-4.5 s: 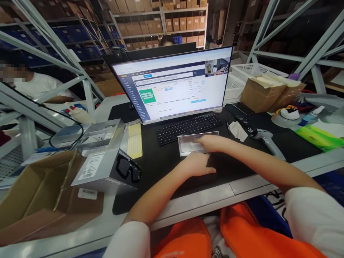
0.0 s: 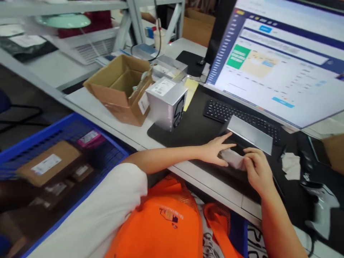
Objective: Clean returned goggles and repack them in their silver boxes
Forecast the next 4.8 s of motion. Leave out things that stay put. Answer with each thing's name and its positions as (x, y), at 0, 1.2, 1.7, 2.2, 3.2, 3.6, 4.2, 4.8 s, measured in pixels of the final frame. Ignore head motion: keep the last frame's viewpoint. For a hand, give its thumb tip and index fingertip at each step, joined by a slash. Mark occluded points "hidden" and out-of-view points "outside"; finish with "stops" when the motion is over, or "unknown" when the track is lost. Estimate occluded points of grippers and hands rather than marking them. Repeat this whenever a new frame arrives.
black goggle case: (235, 156) (247, 155) (263, 133) (264, 129) (264, 129) (264, 129) (264, 129) (252, 128)
grey pouch with blue drawstring: (234, 158) (321, 165) (310, 162) (315, 165) (261, 157) (255, 157) (281, 159) (283, 159)
left hand: (226, 168)/(236, 146) (234, 164)/(219, 155) (259, 134)/(251, 123) (288, 175)/(299, 168) (268, 153)/(258, 151) (271, 153)/(258, 150) (266, 140)/(268, 133) (238, 113)/(236, 116)
right hand: (243, 158)/(241, 162) (332, 162)/(321, 161) (323, 163)/(324, 164) (313, 156)/(304, 157) (256, 165)/(261, 160) (259, 161)/(257, 156) (321, 169)/(319, 167) (322, 166)/(315, 166)

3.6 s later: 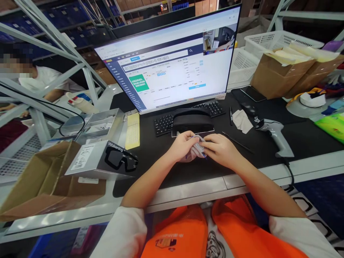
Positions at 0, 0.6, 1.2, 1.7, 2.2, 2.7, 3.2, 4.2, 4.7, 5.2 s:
black goggle case: (192, 120) (192, 120) (191, 121) (191, 122) (192, 121) (193, 121) (196, 123) (197, 126) stops
grey pouch with blue drawstring: (196, 149) (220, 131) (222, 128) (220, 129) (221, 129) (215, 134) (213, 136) (210, 128) (201, 119) (207, 127)
white protective sleeve: hidden hidden hidden hidden hidden hidden hidden hidden (240, 108) (223, 115)
clear goggles: hidden hidden hidden hidden hidden hidden hidden hidden (246, 116) (231, 118)
left hand: (202, 138)/(196, 140) (190, 132)/(190, 124) (169, 121)/(172, 123) (175, 123)/(170, 130) (183, 132)/(178, 126) (185, 133)/(182, 120) (189, 137)/(196, 128) (192, 130)/(190, 135) (189, 123)/(189, 120) (208, 130)/(203, 132)
right hand: (204, 147)/(200, 145) (241, 120)/(241, 119) (240, 117)/(240, 118) (238, 118)/(238, 119) (238, 118)/(239, 119) (232, 122)/(233, 121) (232, 124)/(231, 122) (234, 120)/(234, 123) (260, 109)/(263, 114) (246, 113)/(249, 116)

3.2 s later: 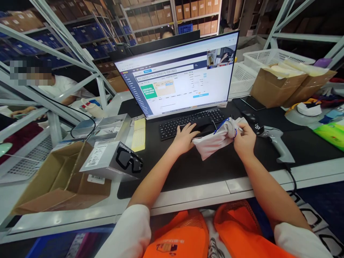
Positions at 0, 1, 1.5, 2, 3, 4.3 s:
black goggle case: (200, 128) (190, 130) (185, 131) stops
grey pouch with blue drawstring: (217, 140) (213, 132) (202, 124) (209, 132) hidden (207, 128)
white protective sleeve: hidden hidden (241, 115) (226, 121) (199, 129) (204, 140)
clear goggles: hidden hidden (247, 122) (233, 124) (211, 132) (208, 142)
left hand: (193, 141)/(200, 132) (197, 133)/(195, 138) (193, 128)/(194, 125) (211, 134)/(207, 136) (175, 119)/(179, 129) (196, 139)/(194, 147)
right hand: (234, 129)/(233, 127) (236, 125)/(236, 128) (260, 116)/(263, 120) (247, 119)/(250, 122) (229, 128)/(228, 130) (222, 133)/(220, 134)

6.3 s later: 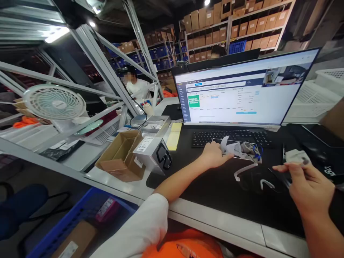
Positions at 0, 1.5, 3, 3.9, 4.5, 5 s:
clear goggles: hidden (267, 178) (252, 177) (252, 178) (204, 128) (205, 135)
left hand: (235, 156)/(220, 157) (248, 177)/(251, 155) (247, 176)/(247, 168) (246, 177)/(247, 171) (210, 130)/(207, 122) (206, 130)/(206, 119)

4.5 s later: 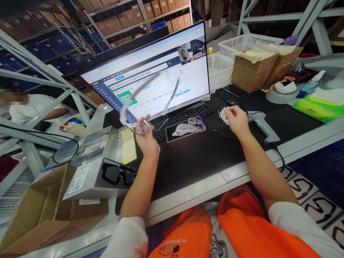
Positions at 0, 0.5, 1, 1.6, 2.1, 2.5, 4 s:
clear goggles: (142, 125) (146, 132) (158, 138) (170, 133) (170, 138) (171, 134) (176, 134)
white cleaning cloth: (225, 115) (227, 114) (187, 111) (181, 126) (176, 132) (181, 123) (186, 128)
left hand: (148, 124)/(144, 118) (143, 127)/(137, 116) (154, 134)/(154, 123) (157, 135)/(156, 126) (157, 135)/(156, 125) (162, 136)/(155, 120) (163, 137)/(157, 125)
right hand: (225, 111)/(223, 114) (229, 116)/(228, 119) (191, 118)/(193, 123) (180, 145)/(181, 148) (179, 145)/(179, 148) (181, 142)/(179, 145) (191, 136)/(192, 139)

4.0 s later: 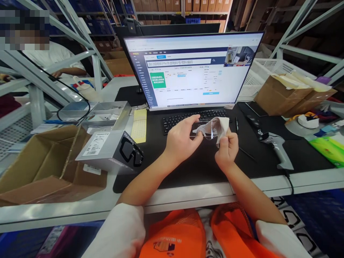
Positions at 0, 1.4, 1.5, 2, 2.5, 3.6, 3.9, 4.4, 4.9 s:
clear goggles: (210, 130) (200, 127) (202, 131) (207, 135) (209, 134) (207, 134) (205, 134) (208, 135) (211, 135)
white cleaning cloth: (221, 128) (221, 134) (214, 139) (209, 140) (214, 136) (219, 130) (219, 131) (213, 136) (214, 132)
left hand: (197, 129)/(199, 116) (196, 128)/(193, 118) (202, 134)/(198, 125) (208, 140)/(205, 126) (208, 139)/(204, 125) (209, 137)/(207, 125) (209, 139)/(209, 126) stops
right hand: (223, 138)/(219, 141) (227, 128)/(230, 124) (223, 131)/(223, 125) (208, 145)/(206, 136) (213, 143)/(210, 134) (216, 142)/(214, 129) (217, 142)/(217, 128) (214, 144)/(213, 133) (213, 143)/(212, 132)

